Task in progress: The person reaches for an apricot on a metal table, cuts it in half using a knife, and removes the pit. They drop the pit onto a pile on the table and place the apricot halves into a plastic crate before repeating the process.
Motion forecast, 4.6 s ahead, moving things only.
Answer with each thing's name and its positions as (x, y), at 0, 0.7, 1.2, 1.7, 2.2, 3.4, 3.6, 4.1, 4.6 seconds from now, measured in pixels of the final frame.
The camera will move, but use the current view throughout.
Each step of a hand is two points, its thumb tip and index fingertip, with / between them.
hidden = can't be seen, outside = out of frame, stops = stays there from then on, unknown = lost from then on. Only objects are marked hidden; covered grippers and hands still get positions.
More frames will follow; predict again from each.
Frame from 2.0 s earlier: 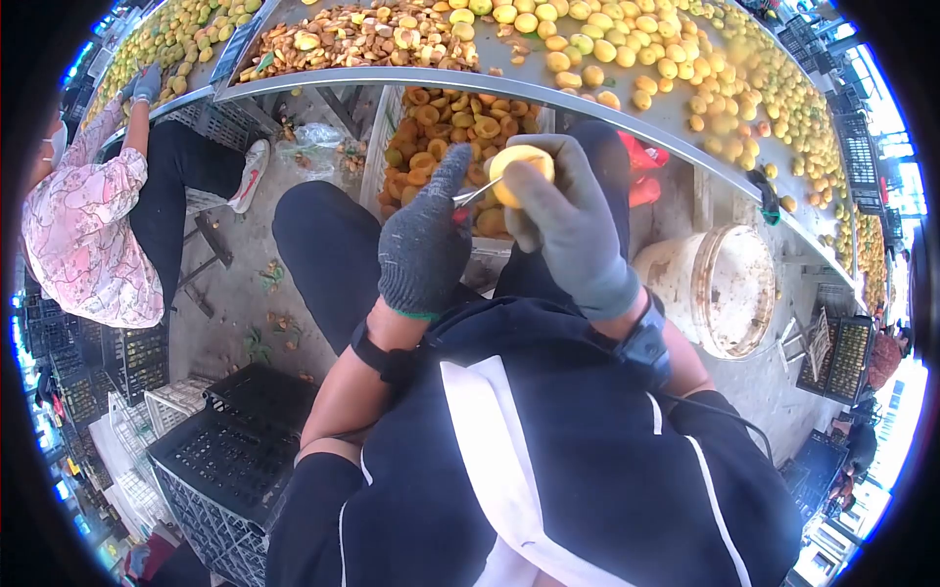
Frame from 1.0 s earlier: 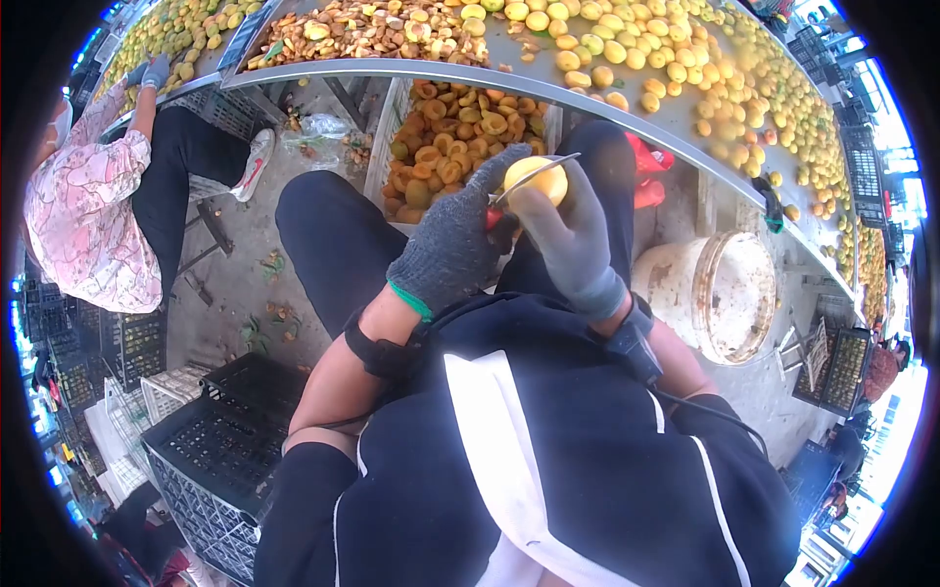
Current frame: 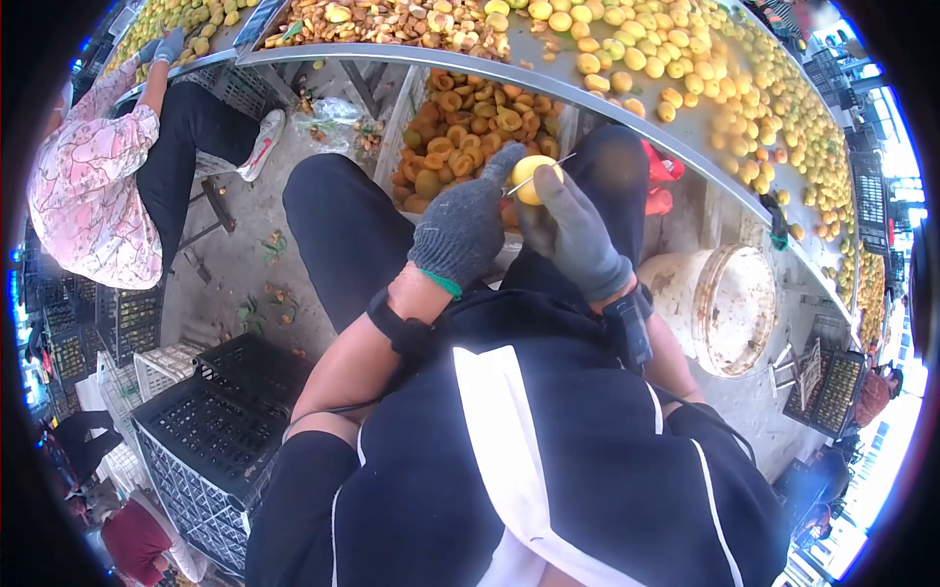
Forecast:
red-handled curved knife: (513, 191) (513, 210) (517, 199) (498, 225) (467, 199) (494, 214) (496, 211) (509, 226) (498, 221)
yellow apricot: (536, 181) (539, 199) (537, 191) (459, 305) (538, 192) (519, 195) (520, 190) (531, 207) (522, 205)
left hand: (503, 204)/(511, 145) (523, 230)/(531, 166) (508, 221)/(525, 152) (505, 254)/(512, 218) (487, 218)/(475, 187) (498, 228)/(498, 186) (502, 226)/(496, 179) (516, 244)/(522, 199) (501, 236)/(501, 180)
right hand: (549, 166)/(523, 184) (523, 199)/(524, 193) (509, 196)/(527, 183) (470, 279)/(464, 253) (553, 184)/(529, 167) (510, 211)/(512, 164) (505, 201)/(513, 165) (501, 227)/(522, 184) (499, 220)/(516, 190)

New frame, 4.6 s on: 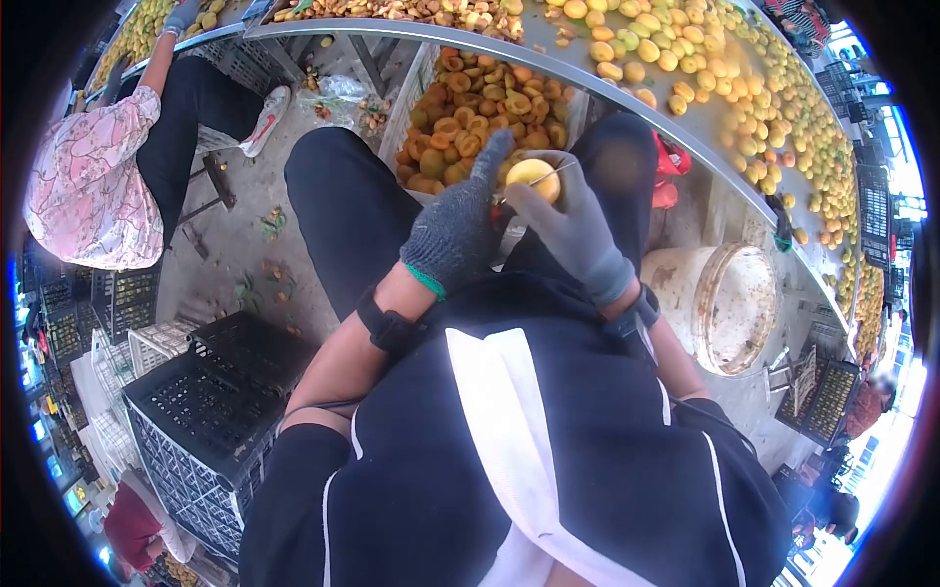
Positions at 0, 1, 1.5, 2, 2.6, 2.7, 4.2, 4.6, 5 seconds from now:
red-handled curved knife: (505, 200) (491, 200) (479, 203) (498, 211) (491, 219) (490, 217) (507, 193) stops
yellow apricot: (532, 183) (539, 183) (560, 168) (565, 184) (561, 193) (563, 192) (545, 176) (545, 181) (543, 184)
left hand: (507, 214)/(511, 158) (513, 225)/(503, 158) (507, 216)/(484, 161) (511, 222)/(504, 192) (504, 232)/(495, 206) (505, 229)/(495, 204) (503, 201)/(498, 182) stops
right hand: (508, 196)/(525, 168) (550, 173)/(533, 180) (589, 162)/(548, 149) (556, 200)/(552, 150) (537, 212)/(551, 154) (536, 209)/(552, 152) (569, 159)/(535, 158) (565, 159)/(526, 180) (557, 162)/(524, 169)

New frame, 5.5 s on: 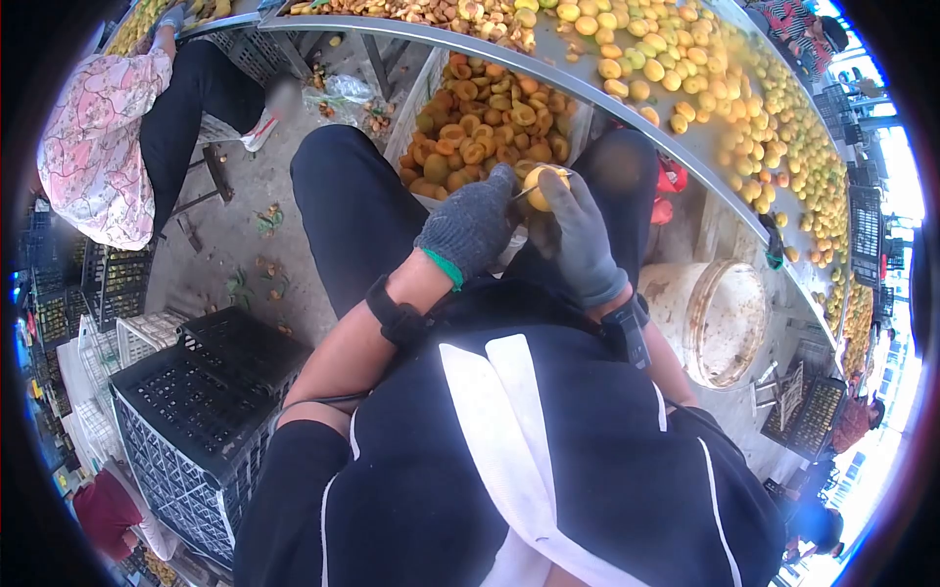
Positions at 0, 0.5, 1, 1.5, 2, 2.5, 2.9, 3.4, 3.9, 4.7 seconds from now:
red-handled curved knife: (514, 198) (522, 203) (520, 186) (513, 200) (514, 200) (532, 185) (536, 187) (519, 192) (517, 201) (517, 193)
yellow apricot: (546, 188) (546, 202) (551, 188) (565, 178) (563, 182) (557, 177) (559, 185) (541, 187) (549, 190) (537, 192)
left hand: (511, 209)/(510, 182) (520, 219)/(544, 168) (517, 204)/(531, 151) (508, 214)/(520, 168) (513, 215)/(516, 173) (521, 190)/(528, 156) (525, 195)/(538, 135) (507, 202)/(515, 156) (509, 210)/(511, 165) (501, 205)/(507, 171)
right hand: (552, 175)/(536, 174) (541, 193)/(533, 189) (568, 165)/(541, 186) (598, 167)/(548, 167) (594, 174)/(546, 167) (547, 171)/(535, 174) (544, 179)/(544, 180) (547, 174)/(531, 179) (566, 177)/(535, 194) (530, 181)/(528, 185)

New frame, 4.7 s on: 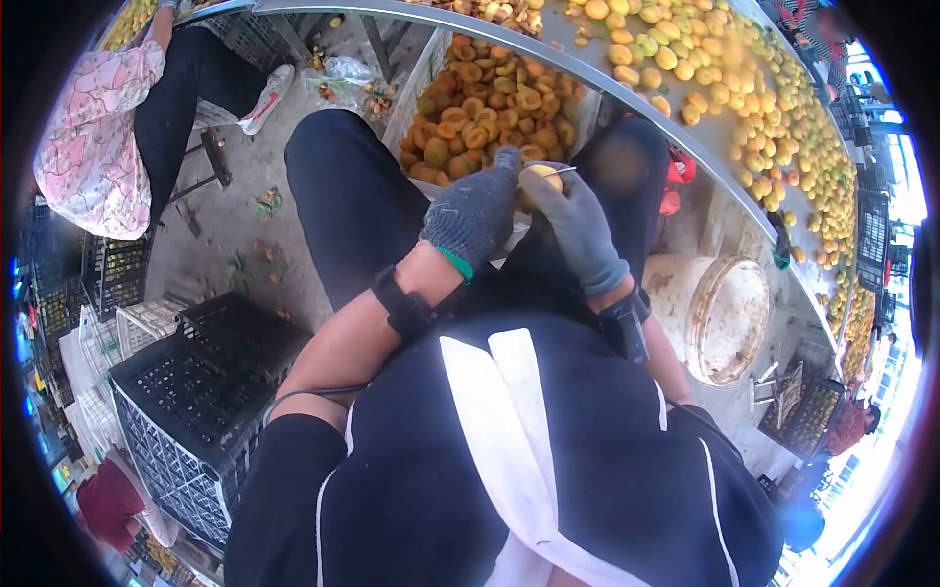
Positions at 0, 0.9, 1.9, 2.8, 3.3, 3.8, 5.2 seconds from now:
red-handled curved knife: (520, 183) (527, 214) (427, 200) (502, 168) (520, 186) (519, 196) (523, 212)
yellow apricot: (540, 183) (545, 215) (627, 163) (634, 150) (614, 159) (603, 171) (582, 198)
left hand: (503, 196)/(510, 160) (536, 242)/(549, 183) (462, 187)/(466, 170) (532, 180)/(527, 156) (540, 190)/(543, 160) (528, 196)/(524, 182) (523, 211)/(525, 193)
right hand: (534, 173)/(531, 176) (519, 219)/(536, 195) (660, 162)/(616, 127) (666, 147)/(619, 119) (619, 182)/(606, 125) (588, 193)/(599, 132) (554, 208)/(570, 176)

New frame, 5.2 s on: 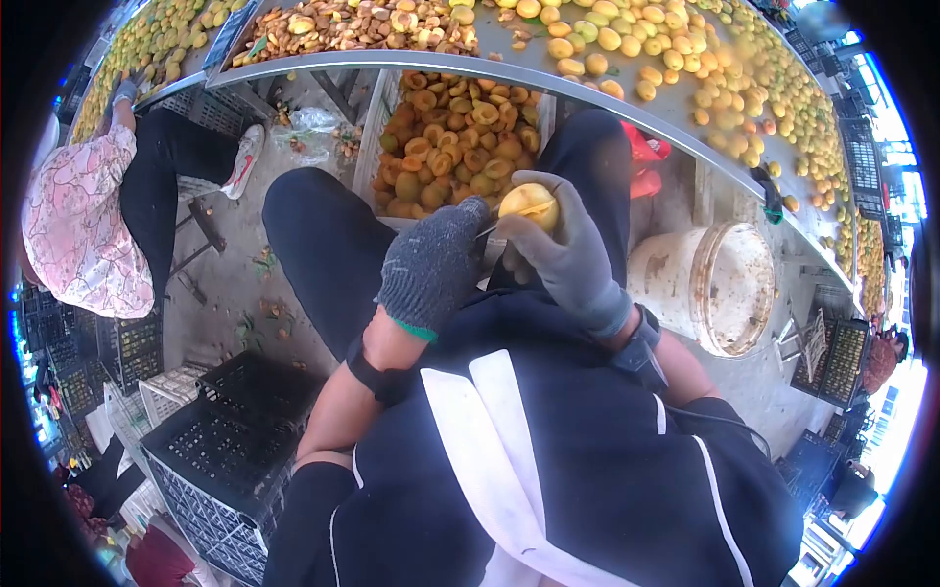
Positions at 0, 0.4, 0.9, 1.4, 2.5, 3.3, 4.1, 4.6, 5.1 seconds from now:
red-handled curved knife: (479, 235) (476, 221) (473, 209) (458, 196) (389, 160) (452, 187) (458, 215) (436, 195) (411, 168)
yellow apricot: (529, 210) (515, 197) (501, 192) (509, 201) (465, 183) (521, 173) (527, 189) (528, 209) (490, 297)
left hand: (478, 234)/(477, 215) (463, 225)/(468, 208) (469, 215)/(470, 205) (465, 202)/(460, 185) (425, 174)/(418, 170) (480, 225)/(476, 191) (485, 237)/(481, 220) (466, 197)/(476, 192) (427, 149)/(464, 134)
right hand: (500, 228)/(514, 190) (511, 192)/(505, 177) (497, 185)/(495, 174) (518, 185)/(484, 163) (467, 162)/(453, 159) (511, 160)/(493, 145) (534, 162)/(504, 162) (536, 194)/(512, 181) (468, 263)/(445, 277)

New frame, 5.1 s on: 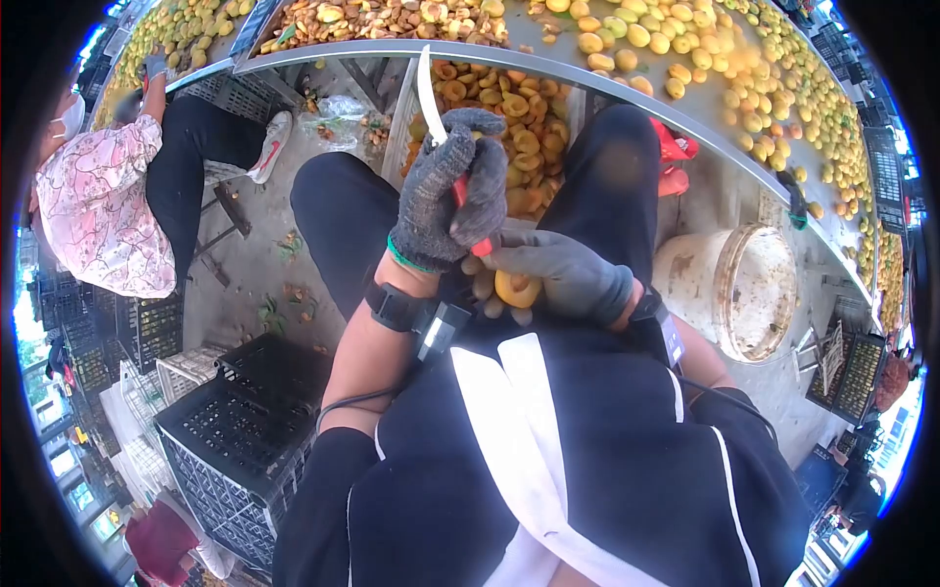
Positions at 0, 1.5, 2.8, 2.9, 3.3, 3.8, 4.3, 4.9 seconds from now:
red-handled curved knife: (445, 151) (425, 134) (435, 160) (445, 152) (422, 149) (421, 146) (444, 150) (455, 178)
yellow apricot: (519, 283) (521, 242) (528, 265) (531, 252) (524, 240) (527, 240) (520, 265) (527, 270)
left hand: (461, 133)/(498, 120) (453, 97)/(469, 98) (437, 122)/(498, 138) (443, 108)/(497, 108) (420, 108)/(453, 107) (418, 99)/(453, 104) (429, 108)/(473, 111) (440, 102)/(485, 92)
right hand: (498, 248)/(475, 262) (530, 214)/(501, 206) (521, 244)/(497, 244) (517, 238)/(501, 229) (502, 254)/(500, 221) (500, 251)/(500, 218) (500, 257)/(493, 254) (511, 239)/(490, 250)

